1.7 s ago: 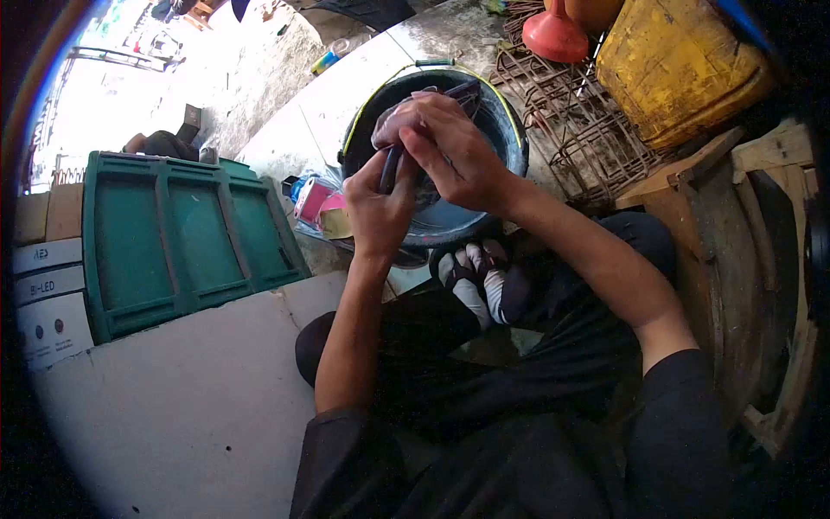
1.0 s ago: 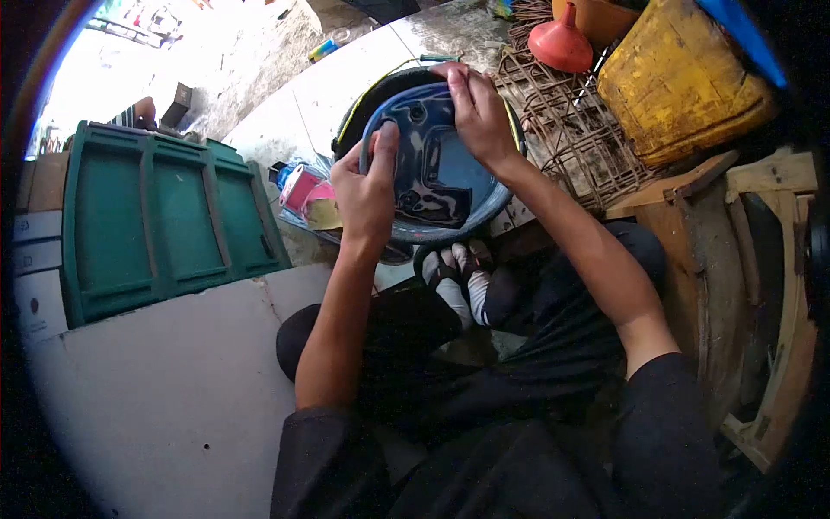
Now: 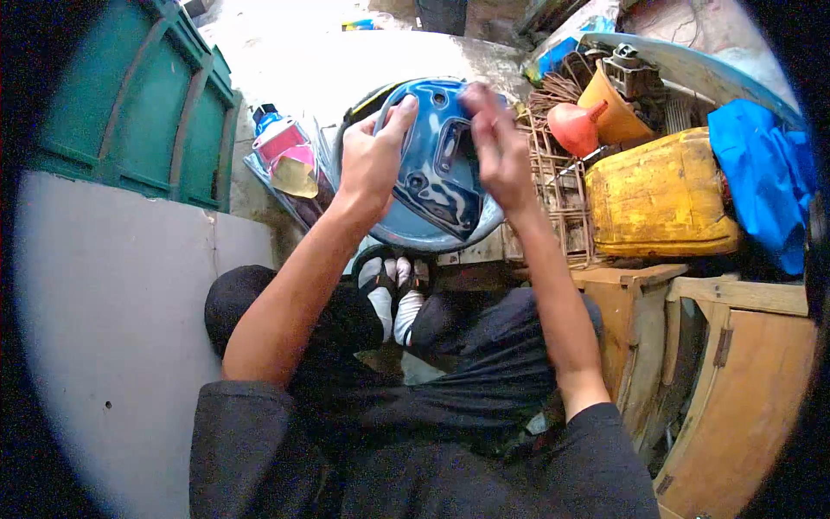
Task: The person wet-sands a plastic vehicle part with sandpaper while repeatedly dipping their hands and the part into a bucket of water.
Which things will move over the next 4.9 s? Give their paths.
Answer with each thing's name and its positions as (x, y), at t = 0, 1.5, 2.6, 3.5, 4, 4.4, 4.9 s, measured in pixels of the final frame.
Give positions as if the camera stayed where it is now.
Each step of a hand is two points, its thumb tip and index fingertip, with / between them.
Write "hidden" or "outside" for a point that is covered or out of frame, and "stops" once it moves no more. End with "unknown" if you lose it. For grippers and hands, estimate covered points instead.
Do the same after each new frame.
blue plastic vehicle part: (425, 153) (428, 145) (423, 132) stops
reddish-brown folded sandpaper: (473, 101) (469, 104) (507, 96) (484, 99) (483, 98) (498, 94) (492, 95)
left hand: (411, 99)/(420, 113) (410, 93)/(426, 106) (388, 82)/(406, 97) stops
right hand: (477, 120)/(466, 97) (474, 122)/(465, 98) (505, 112)/(500, 93) (486, 122)/(480, 96) (483, 123)/(477, 97) (499, 115)/(496, 91) (495, 115)/(490, 89)

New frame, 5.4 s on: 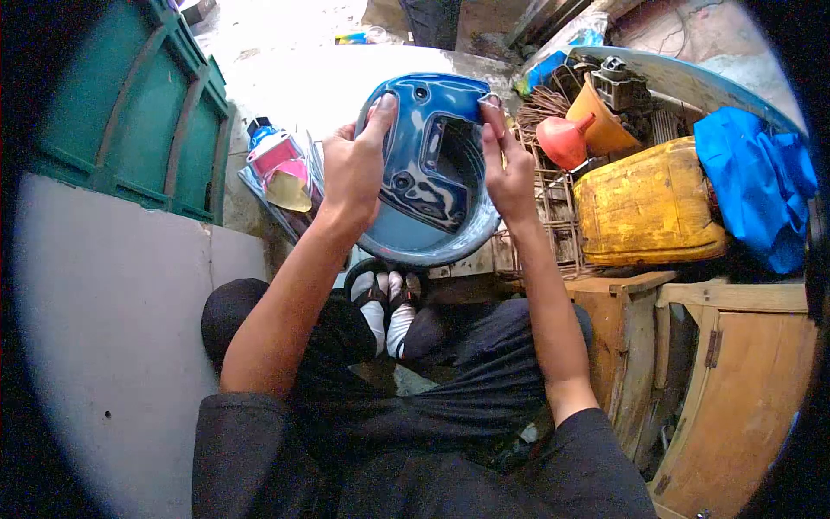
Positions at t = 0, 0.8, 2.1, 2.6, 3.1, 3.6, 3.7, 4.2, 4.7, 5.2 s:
reddish-brown folded sandpaper: (489, 110) (483, 111) (485, 121) (472, 127) (492, 120) (491, 124) (495, 122) (494, 130) (500, 128) (519, 119)
left hand: (388, 95)/(404, 112) (387, 94)/(400, 110) (392, 93)/(405, 111) (382, 90)/(397, 101) (389, 96)/(398, 110) (390, 97)/(402, 110) (391, 95)/(402, 109) (398, 103)/(409, 113) (399, 99)/(409, 111) (407, 99)/(419, 112)
right hand: (483, 133)/(479, 105) (478, 134)/(478, 106) (479, 134)/(474, 124) (472, 140)/(466, 115) (482, 134)/(479, 117) (484, 137)/(482, 116) (488, 136)/(485, 118) (493, 147)/(487, 124) (498, 144)/(494, 123) (513, 132)/(512, 113)

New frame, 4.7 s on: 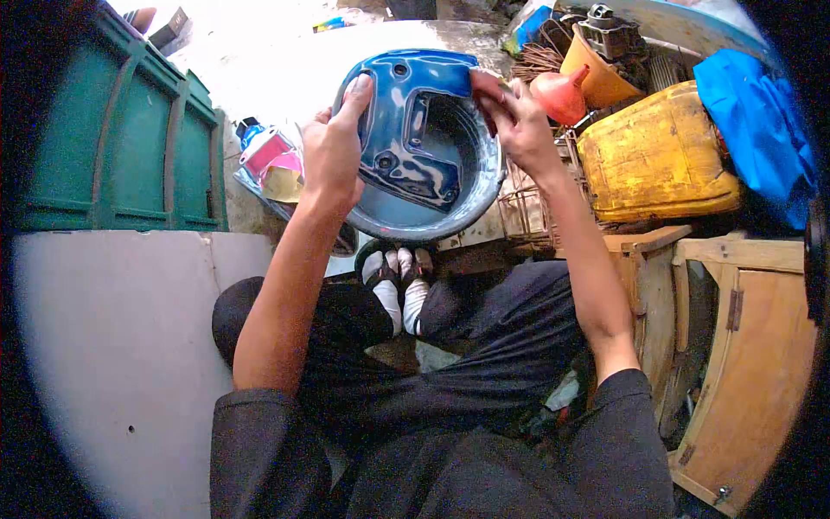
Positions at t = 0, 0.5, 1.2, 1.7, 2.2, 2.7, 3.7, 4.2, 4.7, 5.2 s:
blue plastic vehicle part: (393, 126) (399, 126) (405, 131) (409, 134) (417, 144) (410, 143) (394, 129) (394, 128) (397, 129) (401, 134)
reddish-brown folded sandpaper: (482, 90) (501, 78) (490, 77) (509, 72) (498, 73) (486, 76) (469, 92) (473, 93) (474, 94) (468, 99)
left hand: (363, 77)/(379, 88) (370, 76)/(388, 87) (378, 83)/(392, 91) (383, 83)/(394, 98) (396, 91)/(408, 106) (389, 93)/(405, 106) (366, 80)/(377, 89) (369, 76)/(384, 90) (374, 78)/(388, 94) (383, 84)/(396, 94)
right hand: (483, 106)/(475, 85) (496, 92)/(492, 72) (485, 89)/(485, 85) (504, 82)/(503, 67) (495, 89)/(499, 61) (487, 89)/(487, 78) (473, 108)/(459, 83) (476, 109)/(465, 81) (478, 108)/(468, 82) (470, 113)/(458, 96)

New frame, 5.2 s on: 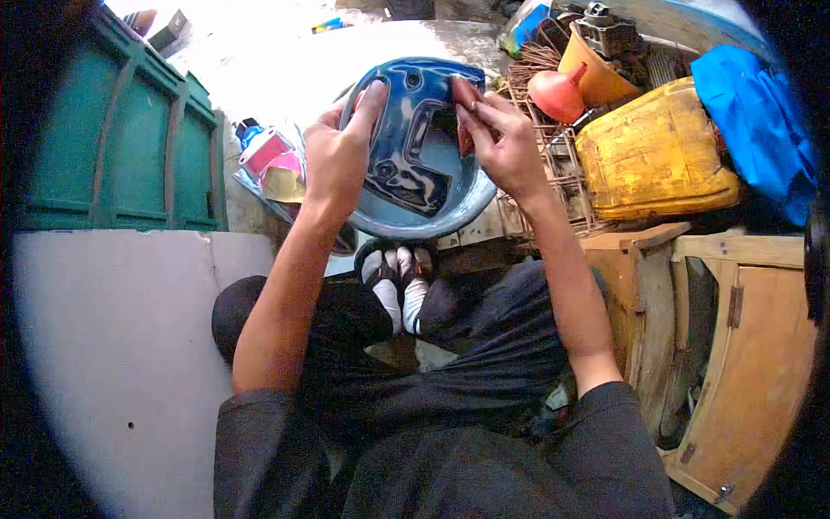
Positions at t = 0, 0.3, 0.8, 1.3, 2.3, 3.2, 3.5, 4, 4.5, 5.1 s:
reddish-brown folded sandpaper: (463, 97) (451, 101) (478, 85) (483, 76) (461, 90) (472, 79) (487, 76) (464, 86) (453, 92) (461, 87)
left hand: (378, 83)/(391, 94) (380, 83)/(394, 96) (394, 87)/(406, 106) (401, 89)/(407, 115) (390, 81)/(398, 99) (364, 72)/(386, 92) (371, 75)/(389, 98) (365, 73)/(385, 95) (372, 71)/(393, 93) (354, 67)/(379, 91)
right hand: (465, 111)/(454, 95) (456, 107)/(449, 93) (475, 96)/(470, 75) (470, 95)/(463, 69) (472, 93)/(469, 65) (470, 90)/(470, 67) (478, 95)/(477, 76) (466, 98)/(459, 78) (464, 96)/(460, 92) (467, 100)/(459, 76)

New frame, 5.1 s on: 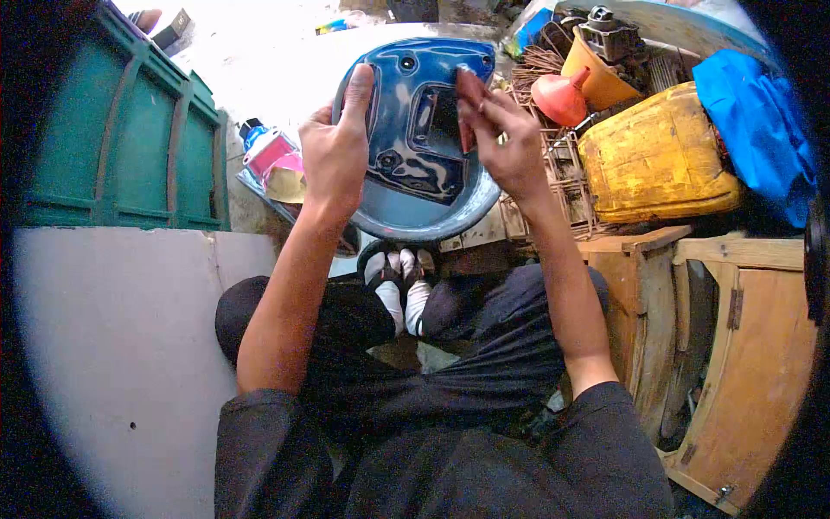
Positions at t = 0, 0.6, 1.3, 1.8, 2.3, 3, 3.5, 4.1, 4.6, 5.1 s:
blue plastic vehicle part: (397, 121) (405, 126) (408, 128) (413, 127) (415, 130) (409, 128) stops
reddish-brown folded sandpaper: (468, 91) (475, 84) (506, 74) (469, 85) (499, 74) (473, 84) (492, 75) (497, 73) (542, 64) (508, 64)
left hand: (364, 69)/(388, 93) (371, 72)/(393, 95) (382, 79)/(402, 101) (385, 72)/(403, 95) (393, 78)/(408, 95) (385, 75)/(402, 97) (383, 76)/(400, 94) (387, 77)/(401, 94) (373, 69)/(394, 88) (386, 76)/(400, 97)
right hand: (474, 104)/(466, 79) (477, 101)/(469, 95) (503, 82)/(499, 70) (477, 104)/(472, 82) (506, 82)/(503, 75) (474, 104)/(468, 85) (490, 85)/(486, 62) (498, 80)/(490, 72) (528, 71)/(523, 60) (506, 80)/(502, 63)

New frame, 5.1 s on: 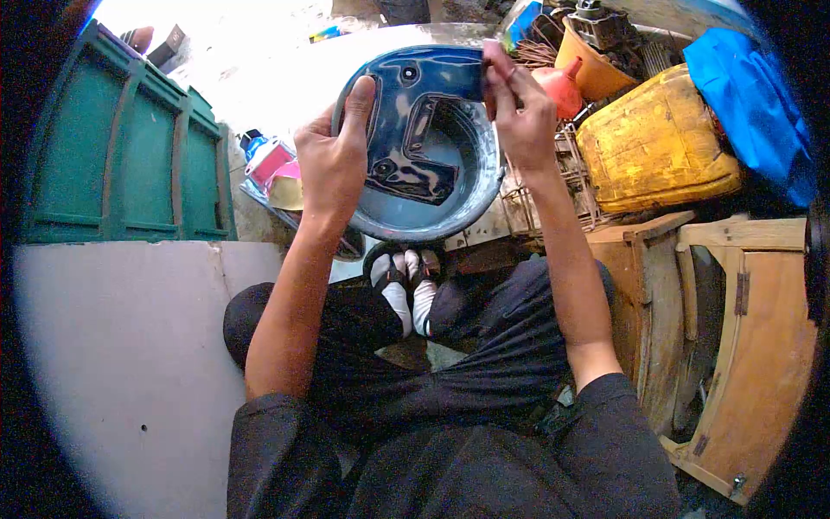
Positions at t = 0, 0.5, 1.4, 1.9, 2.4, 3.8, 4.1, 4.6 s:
blue plastic vehicle part: (394, 127) (397, 127) (402, 132) (415, 136) (424, 127) (422, 134) (419, 122) (399, 124)
reddish-brown folded sandpaper: (493, 60) (485, 65) (486, 69) (473, 75) (472, 87) (438, 108) (472, 83) (478, 75)
left hand: (369, 82)/(386, 100) (371, 84)/(386, 102) (379, 88)/(393, 104) (408, 105)/(407, 110) (427, 133)/(425, 114) (425, 140)/(423, 119) (423, 127)/(420, 109) (378, 94)/(381, 101)
right hand: (491, 76)/(486, 59) (485, 76)/(478, 61) (483, 80)/(480, 63) (473, 87)/(460, 70) (470, 96)/(457, 81) (447, 126)/(433, 101) (473, 90)/(466, 87) (478, 82)/(472, 71)

